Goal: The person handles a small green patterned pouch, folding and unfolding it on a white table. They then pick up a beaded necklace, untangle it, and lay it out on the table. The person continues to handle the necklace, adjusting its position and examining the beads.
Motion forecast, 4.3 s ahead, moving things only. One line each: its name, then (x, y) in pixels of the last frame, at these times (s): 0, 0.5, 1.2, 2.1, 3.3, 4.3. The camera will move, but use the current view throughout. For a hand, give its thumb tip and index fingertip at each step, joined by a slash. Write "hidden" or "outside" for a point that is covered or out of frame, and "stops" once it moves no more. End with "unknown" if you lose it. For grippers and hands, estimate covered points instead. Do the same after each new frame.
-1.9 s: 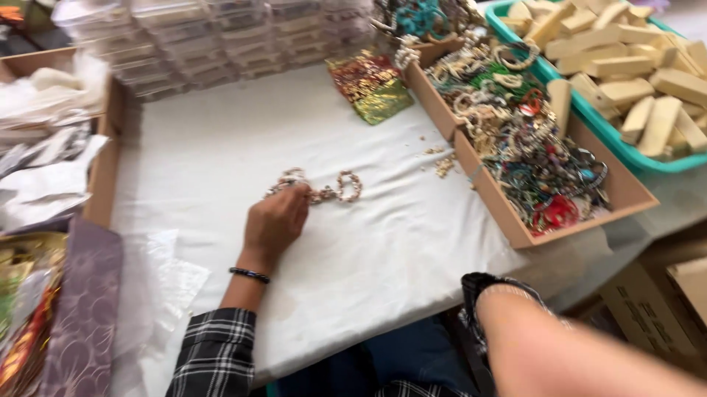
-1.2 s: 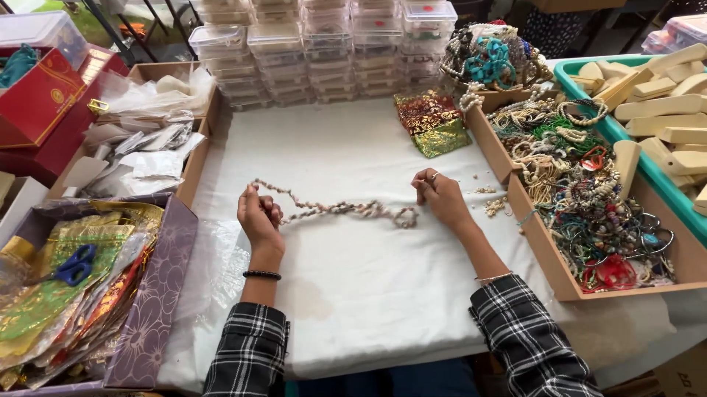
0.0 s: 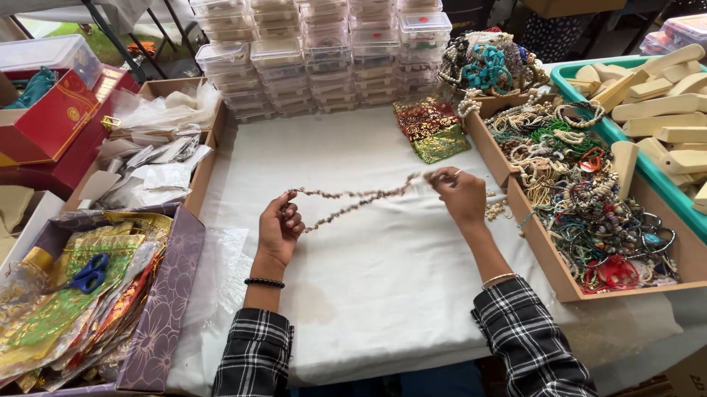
mottled stone chip necklace: (362, 197) (353, 205) (349, 200) (351, 200) (386, 270) (374, 183)
left hand: (285, 195)/(294, 196) (279, 194)/(288, 191) (280, 192)/(290, 191) (302, 207)/(298, 190) (349, 224)/(330, 234) (275, 187)/(276, 183)
right hand: (430, 177)/(433, 171) (430, 184)/(437, 158) (398, 205)/(396, 189) (397, 209)/(395, 184) (447, 257)/(435, 256) (491, 159)/(473, 147)

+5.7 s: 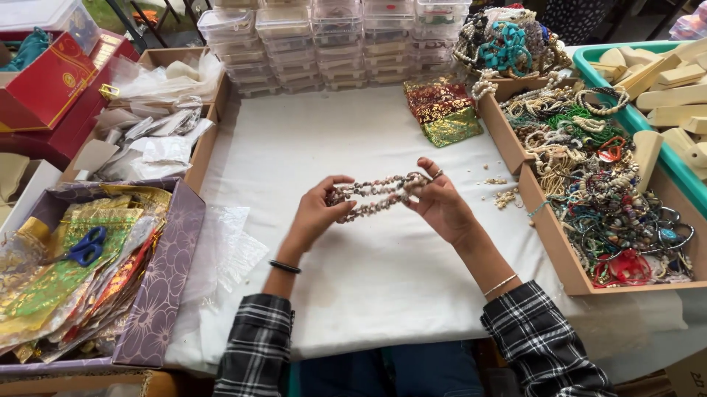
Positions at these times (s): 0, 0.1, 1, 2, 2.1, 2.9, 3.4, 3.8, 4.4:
mottled stone chip necklace: (378, 194) (378, 194) (373, 213) (424, 188) (438, 178) (432, 186) (431, 182) (445, 184) (407, 210)
green and gold patterned pouch: (69, 256) (69, 256) (69, 256) (69, 256) (69, 256) (94, 263) (105, 204) (371, 209) (342, 208)
left hand: (357, 203)/(354, 180) (354, 203)/(350, 193) (352, 189)/(376, 200) (319, 191)/(317, 189) (314, 189)/(312, 186) (118, 207)/(96, 222) (122, 145)/(102, 141) (404, 209)/(402, 208) (378, 203)/(381, 199)
right hand: (421, 191)/(420, 163) (421, 191)/(420, 162) (387, 208)/(382, 199) (435, 178)/(425, 168) (439, 170)/(426, 163) (450, 170)/(427, 172) (457, 167)/(426, 168) (465, 171)/(435, 161) (423, 189)/(403, 199)

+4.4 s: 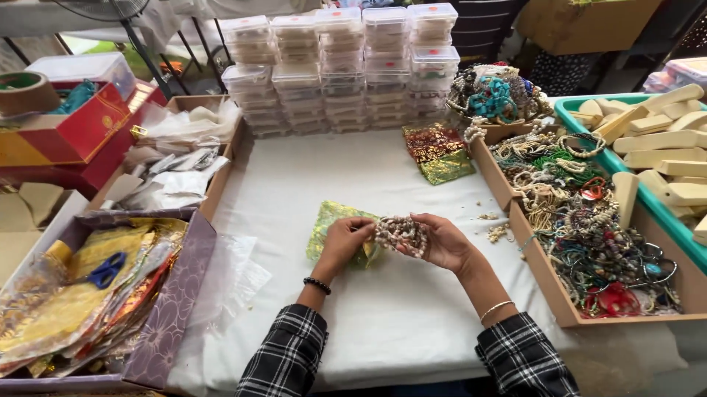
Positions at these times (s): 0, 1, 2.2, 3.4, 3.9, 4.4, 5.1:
green and gold patterned pouch: (340, 232) (364, 192) (344, 194) (372, 211) (378, 212) (375, 214) (370, 211)
left hand: (374, 229)/(378, 225) (393, 233)/(394, 228) (346, 208)/(357, 196) (357, 231)/(355, 213) (368, 244)/(365, 234) (363, 239)/(364, 232) (365, 236)/(365, 230)
right hand: (413, 214)/(396, 224) (395, 184)/(378, 188) (370, 157)/(360, 113) (402, 238)/(396, 222) (409, 229)/(401, 212) (407, 233)/(405, 225) (405, 236)/(398, 220)

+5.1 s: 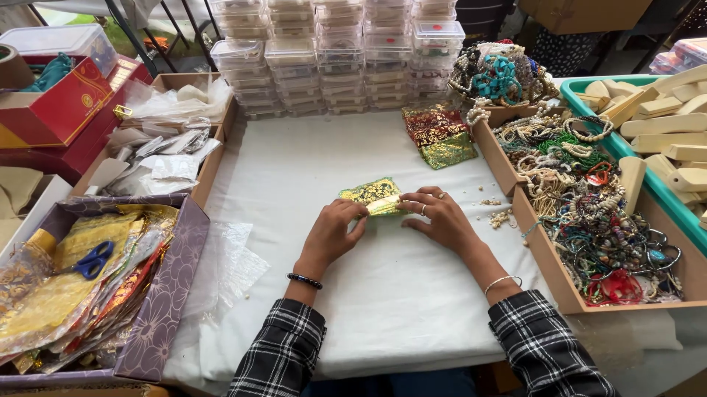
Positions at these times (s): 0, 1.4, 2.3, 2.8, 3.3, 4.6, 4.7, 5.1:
green and gold patterned pouch: (372, 198) (381, 189) (392, 222) (395, 210) (395, 219) (447, 153) stops
left hand: (364, 223)/(365, 217) (358, 195)/(362, 191) (371, 209)/(365, 198) (384, 231)/(389, 206) (387, 207)/(404, 217) (368, 201)/(405, 216) stops
right hand: (405, 224)/(399, 207) (420, 196)/(416, 189) (413, 207)/(408, 207) (425, 186)/(411, 187) (420, 190)/(412, 197) (487, 129)/(489, 124) (501, 120)/(503, 116) (538, 160)/(540, 155)

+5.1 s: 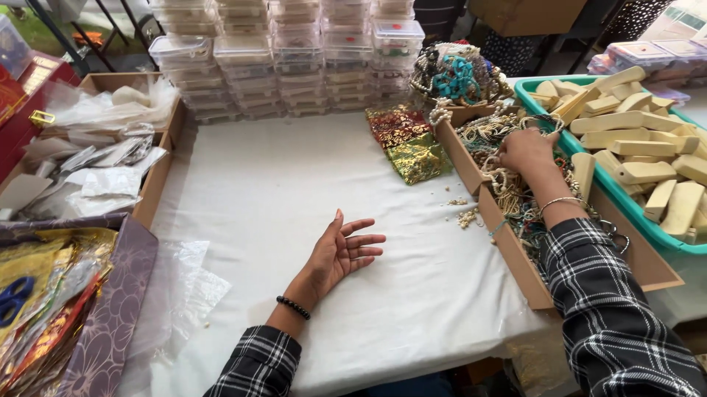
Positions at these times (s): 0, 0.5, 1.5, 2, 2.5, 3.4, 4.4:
thin cream bead necklace: hidden (516, 116) (386, 227) (370, 224) (289, 214) (297, 224) (266, 244)
thin peach bead necklace: hidden hidden (503, 156) (450, 81) (368, 207) (372, 210) (381, 215)
left hand: (338, 209)/(374, 221) (337, 207)/(373, 220) (387, 263)/(382, 224) (355, 217)/(352, 213) (259, 186)/(283, 192) (349, 211)/(341, 207) (374, 239)/(366, 207)
right hand: (499, 158)/(501, 153) (545, 43)/(548, 38) (510, 140)/(502, 139) (514, 7)/(521, 1) (379, 189)/(379, 195) (421, 186)/(396, 187) (399, 186)/(408, 146)

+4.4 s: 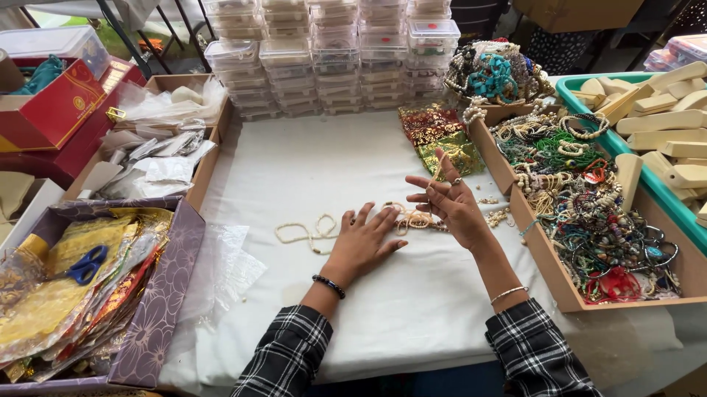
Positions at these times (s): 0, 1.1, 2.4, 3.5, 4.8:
thin cream bead necklace: (307, 233) (307, 233) (307, 233) (307, 233) (317, 243)
thin peach bead necklace: (411, 216) (354, 209) (391, 211) (386, 216) (370, 228)
left hand: (404, 239)/(396, 208) (314, 206)/(310, 205) (382, 219)/(390, 220) (386, 226)/(392, 228) (330, 255)/(325, 238)
right hand: (430, 187)/(440, 148) (426, 196)/(420, 177) (396, 216)/(389, 196) (396, 220)/(388, 199) (444, 183)/(443, 172)

